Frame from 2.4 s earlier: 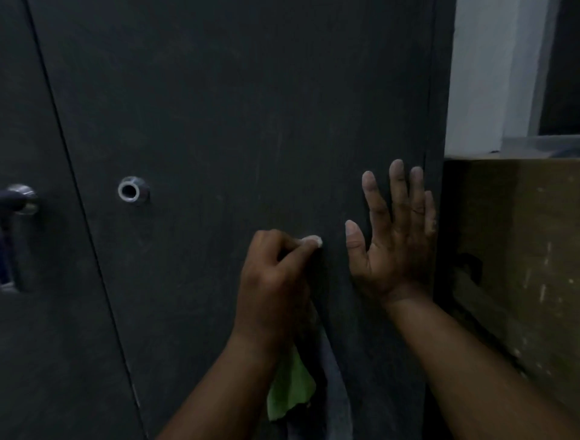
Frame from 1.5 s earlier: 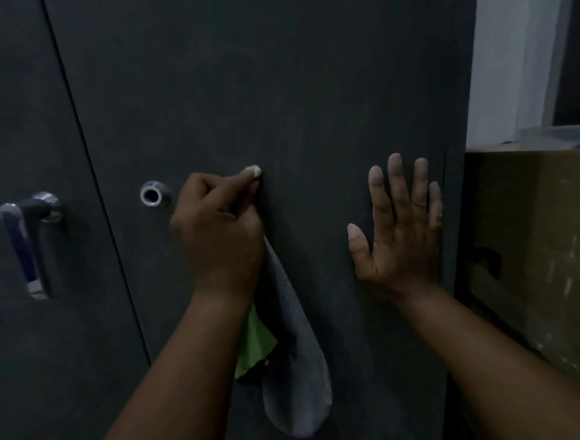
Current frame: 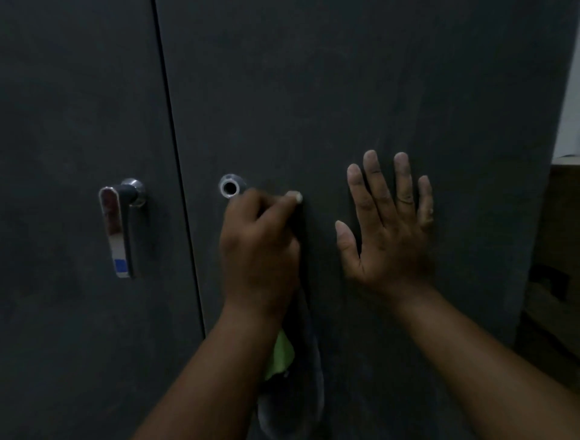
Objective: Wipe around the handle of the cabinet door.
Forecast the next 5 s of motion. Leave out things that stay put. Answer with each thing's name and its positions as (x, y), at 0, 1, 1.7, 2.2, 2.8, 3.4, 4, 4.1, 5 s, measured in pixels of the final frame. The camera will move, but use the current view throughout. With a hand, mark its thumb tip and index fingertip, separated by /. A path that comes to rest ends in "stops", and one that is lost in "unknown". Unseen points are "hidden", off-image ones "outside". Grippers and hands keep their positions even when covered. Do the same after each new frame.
grey and green cleaning cloth: (292, 349) (224, 355) (268, 345) (212, 352) (209, 341) (228, 380) (261, 317) (259, 321) (210, 329)
left hand: (282, 211)/(288, 204) (200, 214)/(200, 200) (253, 182)/(256, 177) (195, 197)/(200, 185) (179, 200)/(183, 188) (238, 238)/(242, 227) (173, 193)/(177, 177) (155, 199)/(155, 174) (119, 196)/(132, 183)
right hand: (343, 218)/(365, 164) (290, 222)/(301, 174) (295, 229)/(302, 182) (294, 230)/(298, 187) (278, 244)/(293, 200) (270, 246)/(281, 209) (258, 168)/(254, 165) (261, 185)/(257, 185) (221, 198)/(208, 190)

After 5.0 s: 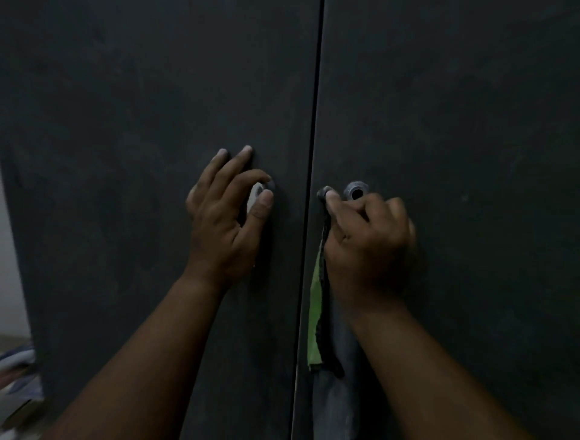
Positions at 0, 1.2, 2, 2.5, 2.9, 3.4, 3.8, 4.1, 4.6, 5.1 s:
grey and green cleaning cloth: (330, 327) (287, 313) (240, 352) (229, 349) (258, 356) (243, 312) (236, 319) (238, 319) (240, 313) (225, 303)
left hand: (263, 190)/(267, 179) (233, 195)/(224, 153) (224, 195)/(209, 155) (231, 253)/(223, 241) (254, 276)/(251, 264) (233, 221)/(238, 206) (227, 228)/(235, 212) (226, 232)/(234, 212) (229, 218)/(232, 212) (231, 196)/(233, 190)
right hand: (348, 203)/(337, 194) (304, 183)/(301, 184) (262, 266)/(262, 276) (256, 256)/(279, 242) (266, 266)/(265, 247) (302, 212)/(292, 198) (305, 222)/(292, 199) stops

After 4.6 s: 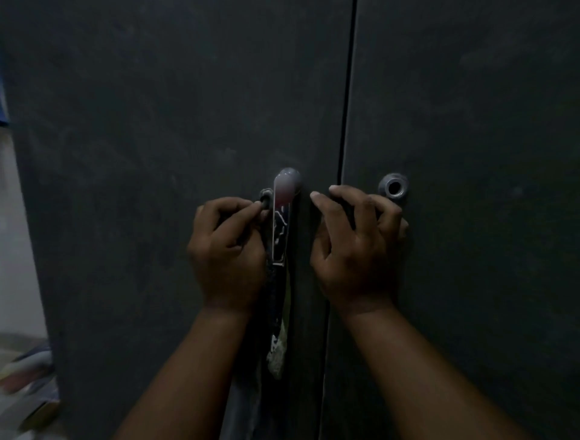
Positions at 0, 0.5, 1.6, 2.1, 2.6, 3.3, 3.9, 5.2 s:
grey and green cleaning cloth: (266, 318) (251, 306) (296, 363) (272, 308) (247, 307) (264, 277) (208, 289) (152, 288)
left hand: (253, 215)/(256, 208) (255, 191)/(258, 184) (285, 278)/(282, 270) (267, 183)/(270, 185) (239, 195)/(243, 188) (248, 157)/(253, 144) (201, 179)/(210, 162) (152, 196)/(158, 178)
right hand: (331, 216)/(320, 192) (332, 218)/(320, 193) (331, 216)/(320, 194) (330, 218)/(321, 195) (334, 190)/(321, 178) (331, 165)/(316, 148) (294, 137)/(291, 140) (226, 144)/(246, 117)

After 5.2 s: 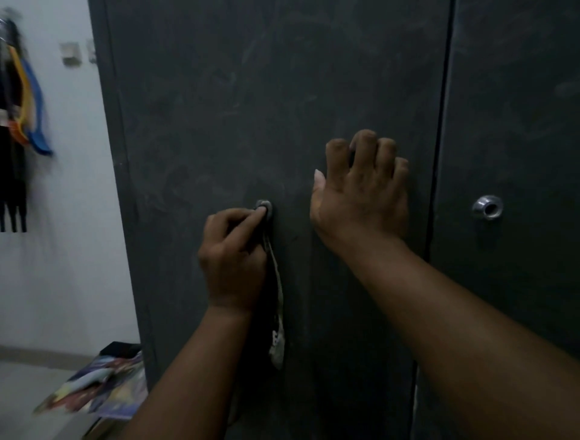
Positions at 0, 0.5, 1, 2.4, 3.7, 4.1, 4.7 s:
grey and green cleaning cloth: (264, 313) (232, 317) (226, 323) (270, 322) hidden (194, 337) (176, 330)
left hand: (252, 227)/(258, 210) (200, 230)/(203, 212) (243, 229)/(246, 216) (209, 217)/(164, 186) (134, 235)/(145, 246) (125, 246)/(145, 255) (122, 255)/(149, 266)
right hand: (323, 176)/(343, 151) (294, 222)/(317, 177) (241, 255)/(251, 228) (249, 211)/(251, 201) unknown

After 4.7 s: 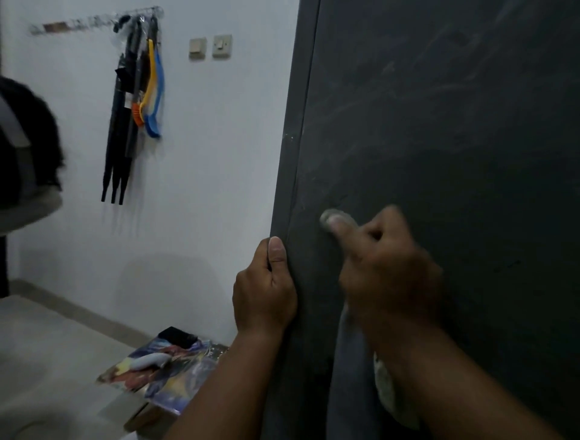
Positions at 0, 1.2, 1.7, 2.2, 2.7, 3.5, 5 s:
grey and green cleaning cloth: (352, 354) (331, 350) (320, 376) outside outside outside outside
left hand: (271, 242)/(284, 260) (268, 251)/(282, 285) (262, 270)/(276, 308) (251, 327)/(272, 331) (252, 333)/(287, 352) (252, 339)/(261, 329) (314, 343)/(269, 308)
right hand: (338, 231)/(356, 220) (321, 221)/(316, 204) (302, 237)/(303, 239) (278, 317)/(292, 321) (274, 371)/(279, 369) (294, 336)/(308, 353) (382, 379)/(371, 363)

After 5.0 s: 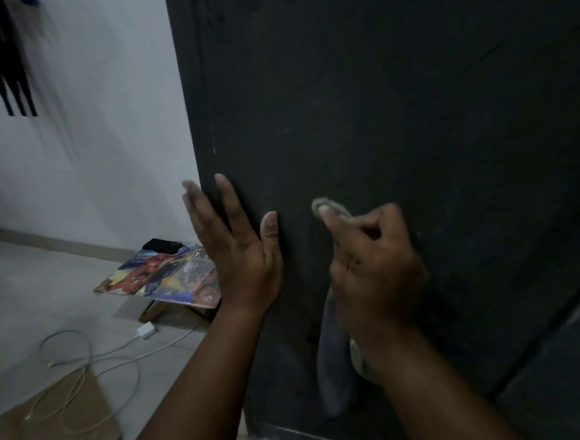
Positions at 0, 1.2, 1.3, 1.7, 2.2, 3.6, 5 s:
grey and green cleaning cloth: (335, 331) (459, 341) (452, 341) (475, 336) (452, 371) outside (556, 393)
left hand: (266, 207)/(210, 179) (381, 182)/(368, 132) (380, 185)/(366, 133) (380, 192)/(366, 139) (378, 193)/(365, 141) (535, 183)/(525, 123) (553, 199)/(559, 149)
right hand: (335, 223)/(325, 213) (477, 224)/(464, 201) (462, 230)/(450, 206) (495, 214)/(483, 194) (452, 283)/(450, 260) outside outside/(578, 292)

